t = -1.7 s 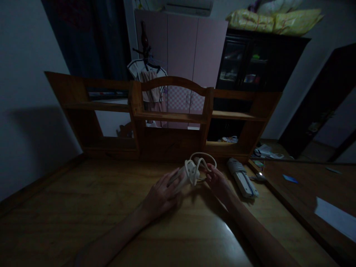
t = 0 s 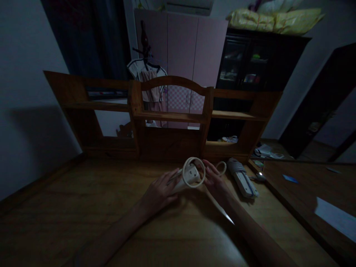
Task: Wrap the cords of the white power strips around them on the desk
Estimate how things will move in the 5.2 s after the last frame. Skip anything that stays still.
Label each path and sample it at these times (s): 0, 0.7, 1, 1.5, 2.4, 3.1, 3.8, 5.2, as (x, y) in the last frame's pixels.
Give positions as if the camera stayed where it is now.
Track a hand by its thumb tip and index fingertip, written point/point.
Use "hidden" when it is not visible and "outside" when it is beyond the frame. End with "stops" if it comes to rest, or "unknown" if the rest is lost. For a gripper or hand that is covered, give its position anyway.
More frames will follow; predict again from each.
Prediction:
white power strip with cream cord: (184, 180) (170, 168) (165, 166) (162, 176) (165, 180) (161, 187) (160, 186) (140, 215)
left hand: (177, 195)/(183, 176) (169, 178)/(169, 163) (168, 174)/(163, 163) (161, 170)/(164, 170) (165, 171)/(176, 177) (165, 173)/(170, 180) (164, 171)/(174, 176) (144, 187)/(166, 190)
right hand: (208, 169)/(205, 161) (216, 165)/(215, 158) (212, 168)/(210, 159) (203, 177)/(206, 161) (201, 178)/(201, 166) (201, 179)/(200, 167) (200, 179)/(199, 167) (185, 187)/(184, 172)

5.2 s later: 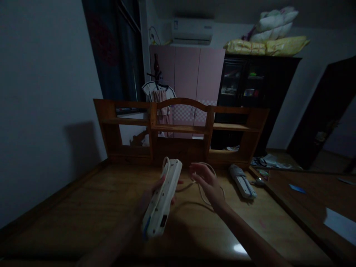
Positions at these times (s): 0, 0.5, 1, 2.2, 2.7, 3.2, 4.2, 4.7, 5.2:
white power strip with cream cord: (164, 195) (171, 237) (144, 228) (188, 196) (168, 182) (160, 177) (167, 179) (182, 180) (173, 178)
left hand: (165, 178)/(179, 182) (172, 206)/(190, 225) (155, 192)/(163, 197) (194, 207)/(193, 194) (170, 165)/(175, 167) (161, 162)/(169, 171) (177, 170)/(171, 161) (185, 190)/(184, 177) (180, 179)/(176, 165)

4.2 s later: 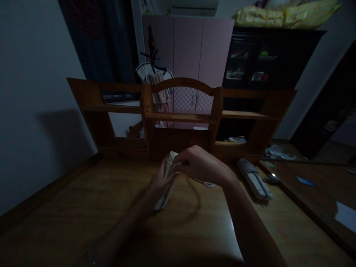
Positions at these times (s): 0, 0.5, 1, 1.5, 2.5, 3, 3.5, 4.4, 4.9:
white power strip with cream cord: (166, 182) (185, 184) (174, 179) (163, 177) (171, 180) (191, 192) (182, 178) (179, 179) (162, 175)
left hand: (178, 170)/(171, 157) (190, 196)/(187, 177) (183, 181)/(177, 162) (172, 169)/(169, 162) (182, 182)/(179, 167) (193, 205)/(194, 189) unknown
right hand: (178, 167)/(174, 171) (183, 169)/(181, 167) (184, 164)/(184, 169) (184, 163)/(182, 165) (178, 180)/(180, 177) (170, 163)/(181, 170) (174, 157)/(177, 166) (179, 157)/(183, 164) (175, 160)/(179, 166)

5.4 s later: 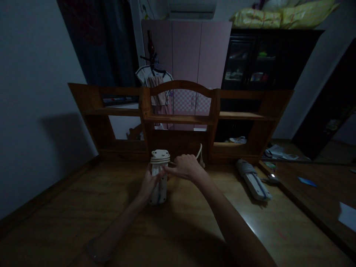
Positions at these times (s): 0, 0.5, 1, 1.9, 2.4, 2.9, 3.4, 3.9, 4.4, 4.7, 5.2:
white power strip with cream cord: (159, 177) (162, 177) (162, 177) (160, 173) (154, 171) (166, 177) (181, 191) (185, 194) (168, 179) (160, 179) (159, 177)
left hand: (166, 170)/(160, 161) (170, 171)/(163, 162) (171, 174)/(163, 161) (169, 173)/(159, 160) (164, 168)/(152, 159) (179, 184)/(175, 173) (185, 204)/(184, 184) unknown
right hand: (163, 168)/(178, 168) (164, 166)/(178, 164) (164, 165)/(177, 165) (165, 164)/(177, 166) (178, 160)/(182, 162) (171, 174)/(174, 173) (164, 164)/(177, 169) (169, 168)/(178, 175) unknown

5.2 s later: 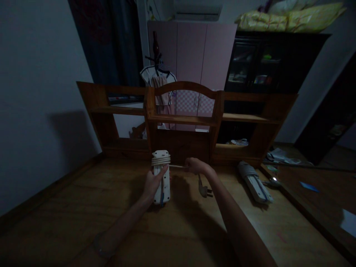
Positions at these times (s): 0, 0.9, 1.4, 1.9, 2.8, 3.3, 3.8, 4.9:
white power strip with cream cord: (161, 177) (161, 175) (169, 186) (192, 204) (180, 184) (169, 182) (165, 181) (165, 181)
left hand: (167, 167)/(166, 168) (167, 167)/(160, 162) (179, 181)/(178, 175) (194, 220)/(195, 200) (184, 195)/(182, 179) (174, 172)/(175, 173) (164, 165)/(173, 174) (162, 165)/(173, 176)
right hand: (187, 172)/(186, 170) (177, 177)/(180, 182) (173, 178)/(175, 178) (177, 191)/(179, 181) (180, 162)/(189, 169) (181, 153)/(177, 164) (174, 172)/(176, 175) (178, 172)/(178, 166)

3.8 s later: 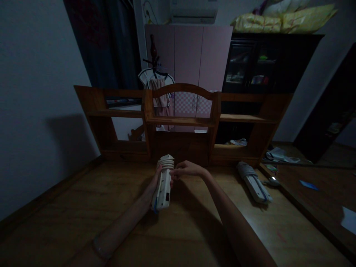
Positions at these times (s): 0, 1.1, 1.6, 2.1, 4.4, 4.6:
white power strip with cream cord: (164, 183) (164, 183) (163, 182) (179, 188) (224, 186) (225, 186)
right hand: (173, 174)/(175, 176) (176, 174)/(177, 167) (176, 171)/(174, 161) (194, 176)/(193, 168) (235, 175)/(234, 171) (239, 175)/(237, 167)

